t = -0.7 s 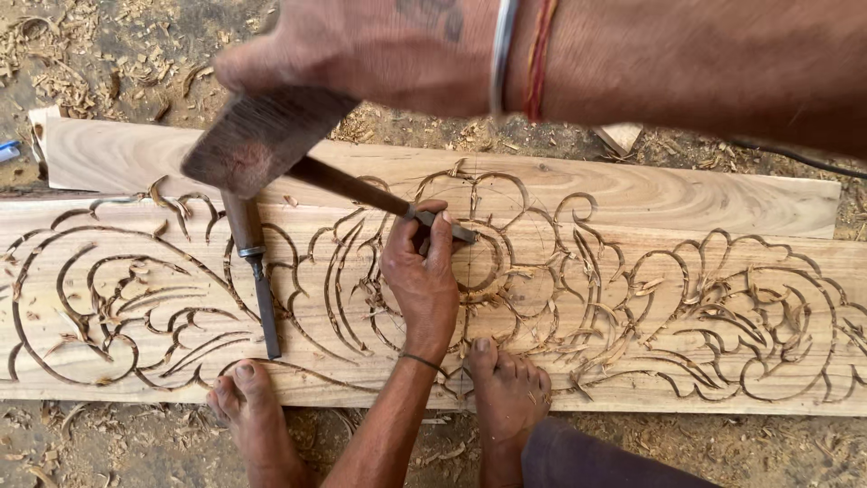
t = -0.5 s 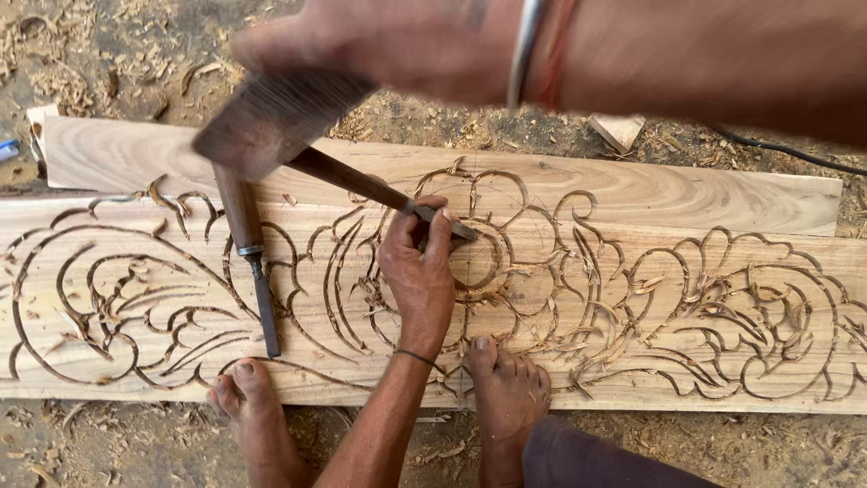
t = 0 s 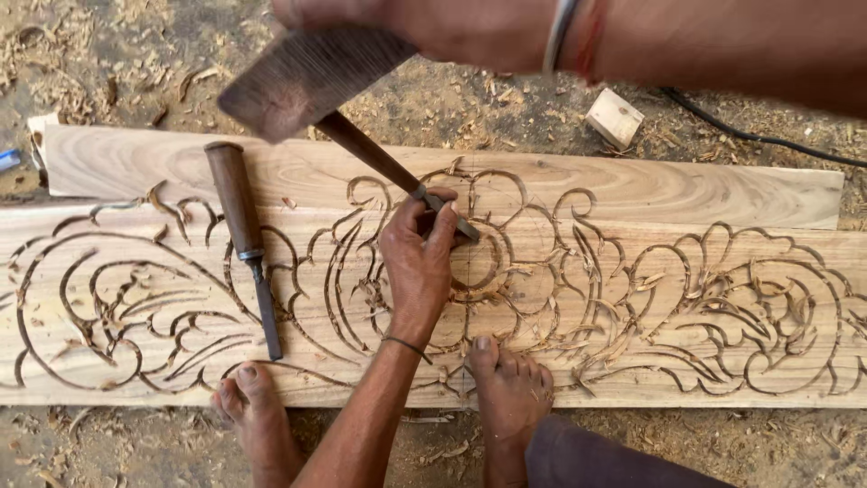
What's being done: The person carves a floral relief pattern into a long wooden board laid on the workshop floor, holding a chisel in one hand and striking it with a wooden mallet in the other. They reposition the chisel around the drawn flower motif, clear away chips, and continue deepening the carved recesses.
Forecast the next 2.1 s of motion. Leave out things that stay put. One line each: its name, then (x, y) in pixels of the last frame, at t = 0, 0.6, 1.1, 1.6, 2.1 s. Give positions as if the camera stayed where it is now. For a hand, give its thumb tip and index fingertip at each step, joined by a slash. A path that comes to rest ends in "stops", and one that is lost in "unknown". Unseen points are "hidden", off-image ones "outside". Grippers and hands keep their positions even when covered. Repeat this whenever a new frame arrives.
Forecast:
flat dark wooden mallet: (312, 79) (326, 50) (339, 26) (221, 212) (196, 199)
slim wooden-handled carving chisel: (393, 172) (349, 164) (355, 204) (348, 229) (352, 224)
left hand: (450, 207)/(454, 197) (423, 194)/(429, 189) (423, 213)/(425, 207) (419, 227)/(422, 217) (422, 224)/(424, 215)
right hand: (479, 362)/(482, 342) (478, 359)/(490, 349) (476, 352)/(496, 354) (471, 362)/(478, 342) (476, 366)/(480, 339)

